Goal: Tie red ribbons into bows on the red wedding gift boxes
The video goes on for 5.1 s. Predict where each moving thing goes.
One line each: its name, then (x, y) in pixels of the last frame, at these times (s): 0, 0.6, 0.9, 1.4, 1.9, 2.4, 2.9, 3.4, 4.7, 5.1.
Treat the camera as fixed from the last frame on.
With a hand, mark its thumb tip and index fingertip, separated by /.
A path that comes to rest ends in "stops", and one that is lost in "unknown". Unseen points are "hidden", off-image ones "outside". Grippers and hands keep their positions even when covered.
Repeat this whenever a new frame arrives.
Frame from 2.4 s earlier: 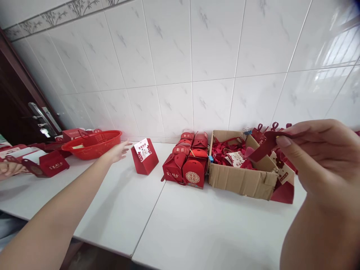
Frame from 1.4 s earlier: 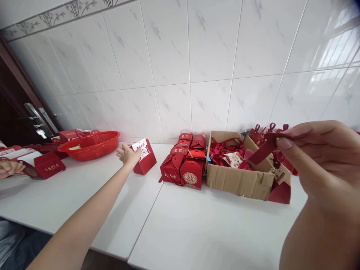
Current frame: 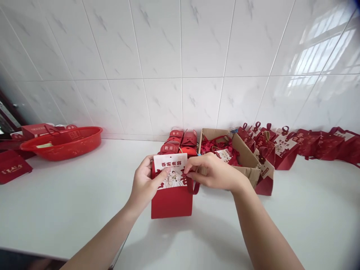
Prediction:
red gift box with white illustrated card: (172, 187) (174, 202) (174, 203) (174, 206) (172, 206) (175, 206) (177, 206) (178, 206) (174, 202) (173, 202)
dark red ribbon strap: (193, 182) (198, 199) (187, 196) (180, 206) (182, 207) (184, 212) (168, 169) (166, 170) (170, 206) (172, 205)
left hand: (171, 169)/(163, 160) (171, 185)/(166, 179) (170, 187)/(163, 169) (167, 188)/(163, 180) (167, 182)/(168, 180) (171, 185)/(171, 182) (171, 186)/(168, 182) (172, 187)/(167, 182) (170, 185)/(163, 188) (167, 190)/(167, 190)
right hand: (193, 176)/(186, 180) (196, 191)/(191, 193) (189, 188)/(187, 187) (178, 198)/(174, 198) (181, 200)/(177, 202) (183, 203)/(178, 208) (176, 160)/(178, 158) (174, 162)/(175, 160) (178, 195)/(178, 200) (179, 188)/(172, 195)

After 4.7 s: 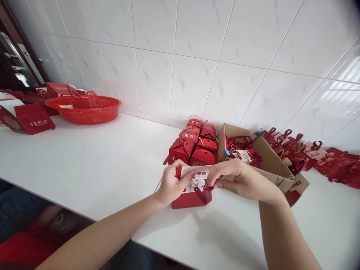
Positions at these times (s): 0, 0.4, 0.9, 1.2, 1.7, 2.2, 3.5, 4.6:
dark red ribbon strap: (202, 194) (200, 193) (197, 188) (197, 186) (198, 185) (200, 187) (193, 178) (197, 174)
left hand: (196, 173)/(187, 174) (194, 177)/(193, 177) (192, 178)/(192, 176) (191, 177)/(190, 175) (191, 177)/(192, 175) (191, 178)/(192, 176) (191, 173)/(188, 174) (194, 169)/(197, 170)
right hand: (212, 185)/(211, 190) (209, 178)/(202, 183) (206, 176)/(199, 180) (205, 175)/(196, 178) (204, 175)/(198, 178) (204, 177)/(200, 179) (199, 179)/(192, 179) (203, 168)/(198, 173)

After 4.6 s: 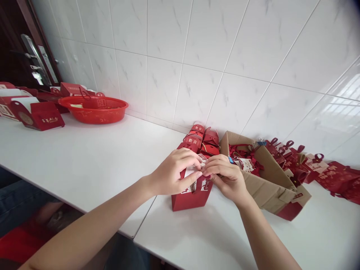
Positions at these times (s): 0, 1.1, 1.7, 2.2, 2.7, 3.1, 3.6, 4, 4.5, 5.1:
red gift box with white illustrated card: (191, 189) (196, 187) (196, 184) (194, 182) (193, 181) (191, 184) (192, 184) stops
dark red ribbon strap: (202, 178) (230, 184) (213, 188) (210, 189) (208, 188) (215, 181) (201, 185) (203, 185) (202, 185) (205, 186)
left hand: (200, 173)/(202, 175) (192, 174)/(199, 159) (192, 171)/(189, 159) (188, 170)/(178, 165) (189, 168)/(180, 154) (189, 171)/(183, 168) (186, 170)/(181, 164) (187, 170)/(183, 165) (188, 171)/(184, 163) (190, 171)/(187, 160)
right hand: (208, 173)/(203, 178) (236, 179)/(235, 184) (214, 182)/(213, 183) (212, 180)/(209, 183) (209, 180)/(206, 183) (216, 177)/(213, 181) (203, 184)/(198, 192) (203, 185)/(197, 191) (204, 184)/(198, 191) (204, 183)/(199, 188)

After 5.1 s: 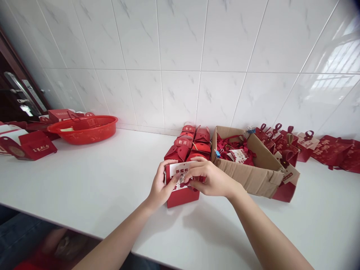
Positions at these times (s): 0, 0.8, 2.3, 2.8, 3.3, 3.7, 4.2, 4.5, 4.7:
dark red ribbon strap: (192, 184) (190, 182) (191, 180) (190, 179) (188, 180) (185, 177) (180, 175) (174, 173) (174, 164)
left hand: (178, 173)/(175, 163) (180, 176)/(174, 167) (181, 176)/(175, 169) (181, 177)/(174, 172) (180, 180)/(175, 175) (182, 181)/(174, 174) (180, 179)/(175, 176) (168, 178)/(161, 188) (160, 162)/(158, 166)
right hand: (192, 182)/(185, 188) (192, 184)/(185, 190) (191, 174)/(186, 177) (191, 170)/(185, 174) (190, 173)/(188, 176) (187, 171)/(185, 170) (188, 169)/(188, 163) (188, 168)/(190, 162) (189, 167)/(193, 161)

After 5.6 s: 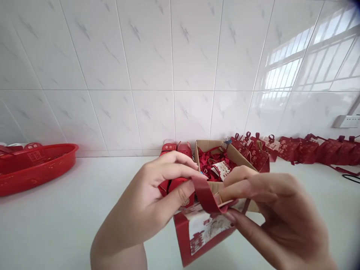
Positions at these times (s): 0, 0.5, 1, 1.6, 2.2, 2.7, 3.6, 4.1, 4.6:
red gift box with white illustrated card: (207, 229) (206, 229) (211, 236) (206, 207) (220, 191) (214, 200) (219, 192) (221, 194) (223, 195)
dark red ribbon strap: (208, 200) (212, 206) (213, 207) (223, 210) (222, 199) (220, 197) (213, 206) (208, 198) (211, 202)
left hand: (196, 180)/(209, 184) (221, 196)/(218, 195) (219, 202)/(228, 203) (226, 241)/(226, 194) (206, 187)/(226, 188) (217, 203)/(233, 194) (219, 194)/(236, 199) (216, 185)/(227, 184) (217, 192)/(231, 190)
right hand: (233, 211)/(242, 194) (235, 219)/(244, 213) (233, 220)/(244, 208) (244, 196)/(239, 212) (233, 186)/(237, 172) (235, 190)/(235, 189) (239, 196)/(230, 201) (238, 198)/(229, 206) (233, 204)/(232, 205)

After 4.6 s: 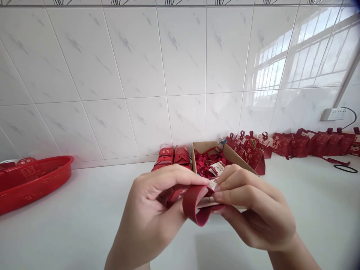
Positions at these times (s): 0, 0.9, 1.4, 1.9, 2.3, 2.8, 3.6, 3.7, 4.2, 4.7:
red gift box with white illustrated card: (207, 197) (207, 188) (209, 186) (208, 185) (208, 185) (213, 191) (217, 191) (217, 191) (213, 190) (210, 186)
dark red ribbon strap: (196, 205) (197, 216) (198, 212) (198, 212) (197, 211) (201, 216) (206, 200) (204, 199) (201, 195) (198, 206)
left hand: (202, 194)/(212, 192) (195, 199)/(205, 209) (196, 195)/(206, 206) (194, 193)/(206, 207) (194, 192)/(207, 208) (197, 195)/(212, 210) (199, 199)/(215, 191) (199, 198)/(216, 181) (198, 198)/(214, 172) (193, 196)/(212, 185)
right hand: (218, 205)/(214, 206) (221, 194)/(218, 197) (218, 190)/(214, 186) (219, 191)/(215, 189) (221, 190)/(218, 191) (222, 197)/(223, 197) (226, 193)/(225, 194) (226, 192)/(225, 194) (226, 191)/(224, 193) (221, 193)/(221, 196)

